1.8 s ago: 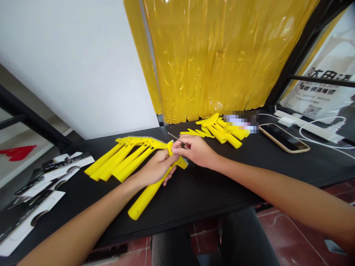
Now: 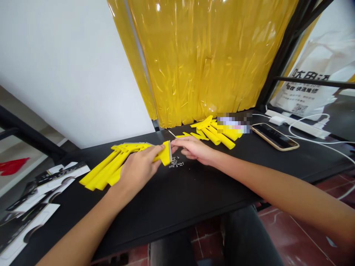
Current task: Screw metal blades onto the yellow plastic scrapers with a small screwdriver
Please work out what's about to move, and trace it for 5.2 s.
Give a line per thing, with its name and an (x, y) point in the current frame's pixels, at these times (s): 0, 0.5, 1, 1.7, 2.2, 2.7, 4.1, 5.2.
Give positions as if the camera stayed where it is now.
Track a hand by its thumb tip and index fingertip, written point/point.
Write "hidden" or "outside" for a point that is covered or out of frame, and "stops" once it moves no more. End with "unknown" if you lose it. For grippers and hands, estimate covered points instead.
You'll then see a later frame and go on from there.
yellow plastic scraper with metal blade: (143, 164) (139, 167) (143, 168) (152, 175) (152, 177) (152, 180) (147, 177) (147, 178)
small red-handled screwdriver: (178, 139) (180, 151) (181, 147) (179, 142) (179, 140) (177, 140) (180, 141) (180, 142)
left hand: (158, 160)/(164, 147) (162, 154)/(154, 162) (162, 152)/(159, 157) (171, 156)/(169, 160) (171, 157)/(169, 162) (171, 153)/(167, 164) (166, 151)/(164, 161) (166, 152)/(164, 163)
right hand: (172, 144)/(171, 149) (179, 158)/(176, 158) (175, 150)/(172, 151) (171, 150)/(170, 150) (171, 152)/(171, 148) (169, 155)/(172, 149) (177, 142)/(179, 143) (175, 142)/(178, 142)

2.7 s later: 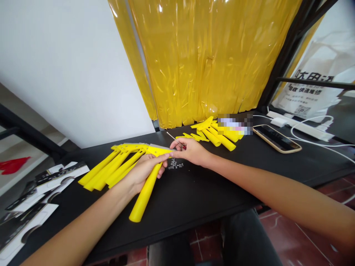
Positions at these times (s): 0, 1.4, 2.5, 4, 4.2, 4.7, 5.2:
yellow plastic scraper with metal blade: (151, 181) (146, 178) (146, 179) (139, 168) stops
small red-handled screwdriver: (177, 141) (180, 142) (180, 143) (174, 143) (174, 142) (174, 146) (173, 147)
left hand: (171, 154)/(167, 166) (165, 152)/(163, 162) (166, 153)/(164, 164) (153, 142)/(152, 150) stops
right hand: (169, 156)/(172, 150) (177, 143)/(179, 144) (175, 143)/(178, 143) (177, 141)/(183, 151) (175, 145)/(178, 147) (172, 148)/(177, 150) (173, 148)/(177, 156)

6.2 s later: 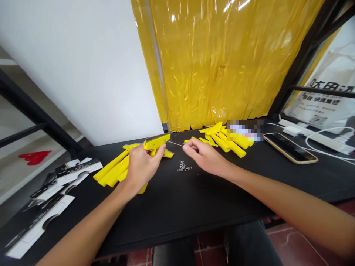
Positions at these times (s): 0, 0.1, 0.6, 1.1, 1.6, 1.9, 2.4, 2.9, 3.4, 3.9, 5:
yellow plastic scraper with metal blade: (150, 160) (150, 160) (149, 155) (149, 153) (153, 155) (155, 156) (154, 158) (156, 155) (158, 156) (155, 155) (148, 168)
left hand: (164, 146)/(161, 153) (165, 146)/(161, 150) (164, 145)/(162, 141) (163, 145)/(162, 139) (163, 148)/(165, 139) (162, 152)/(166, 140) (162, 153)/(165, 142) (165, 151)/(169, 142) (166, 153)/(166, 143) (165, 151)/(165, 141) (165, 148)/(162, 152)
right hand: (185, 148)/(188, 153) (184, 150)/(188, 152) (184, 149)/(187, 150) (183, 149)/(186, 153) (187, 148)/(185, 150) (184, 152)/(187, 153) (187, 149)/(187, 156) (186, 147)/(187, 152) (182, 150)/(186, 157) (184, 149)/(181, 150) (187, 148)/(186, 145)

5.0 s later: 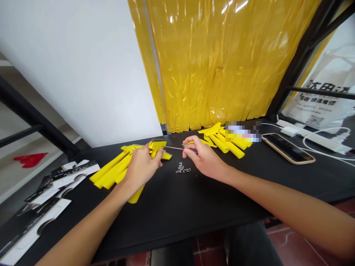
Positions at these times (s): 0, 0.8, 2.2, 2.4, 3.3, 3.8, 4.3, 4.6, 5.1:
yellow plastic scraper with metal blade: (146, 170) (147, 169) (148, 168) (148, 168) (149, 165) (151, 168) (150, 167) (152, 169) (154, 170)
small red-handled screwdriver: (183, 149) (184, 150) (184, 151) (184, 151) (184, 152) (189, 136) (191, 161) (191, 168) (188, 169)
left hand: (164, 150)/(161, 154) (166, 150)/(162, 160) (164, 149)/(163, 156) (164, 149)/(162, 156) (167, 148)/(166, 152) (171, 152)/(172, 142) (168, 148)/(168, 141) (169, 149)/(170, 144) (167, 150)/(171, 156)
right hand: (186, 149)/(184, 147) (185, 148)/(189, 159) (186, 149)/(187, 159) (184, 154)/(186, 158) (184, 151)/(195, 161) (187, 144)/(191, 147) (185, 155)/(183, 160) (186, 166)/(183, 166) (185, 169)/(184, 170)

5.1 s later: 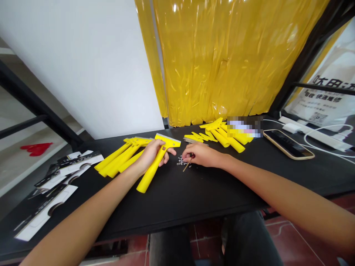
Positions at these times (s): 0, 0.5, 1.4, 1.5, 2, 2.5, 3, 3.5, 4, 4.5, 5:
yellow plastic scraper with metal blade: (155, 161) (164, 166) (160, 152) (160, 152) (160, 154) (161, 153) (161, 151) (161, 153) (152, 154) (160, 159) (166, 167)
small red-handled screwdriver: (189, 162) (194, 159) (197, 162) (196, 162) (193, 163) (191, 139) (199, 140) (200, 137) (190, 149) (192, 140) (191, 154)
left hand: (168, 143)/(172, 149) (181, 155)/(184, 151) (173, 150)/(180, 141) (173, 150)/(179, 142) (173, 151)/(177, 147) (174, 152)/(178, 148) (173, 151)/(177, 146) (175, 154)/(181, 148) (169, 144)/(168, 142) (174, 144)/(170, 144) (182, 152)/(180, 151)
right hand: (185, 161)/(184, 162) (184, 147)/(181, 147) (185, 147)/(181, 147) (184, 149)/(179, 149) (183, 151)/(180, 154) (181, 153)/(184, 138) (180, 152)/(184, 152) (181, 145)/(187, 150) (188, 154)/(187, 153) (184, 144)/(183, 145) (182, 147)/(181, 149)

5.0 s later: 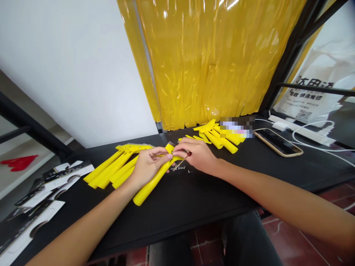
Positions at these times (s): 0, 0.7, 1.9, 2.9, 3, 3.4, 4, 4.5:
yellow plastic scraper with metal blade: (159, 174) (159, 177) (151, 165) (148, 164) stops
small red-handled screwdriver: (185, 158) (185, 147) (179, 144) stops
left hand: (175, 157)/(173, 156) (176, 158)/(177, 157) (164, 146)/(163, 147) (158, 146)/(159, 145) (160, 147)/(161, 147) (157, 146)/(159, 143) stops
right hand: (175, 152)/(174, 154) (173, 153)/(178, 146) (181, 146)/(175, 145) (177, 147)/(179, 148) (180, 143)/(182, 151) (177, 148)/(181, 153) (179, 142)/(182, 156) (180, 141)/(183, 150)

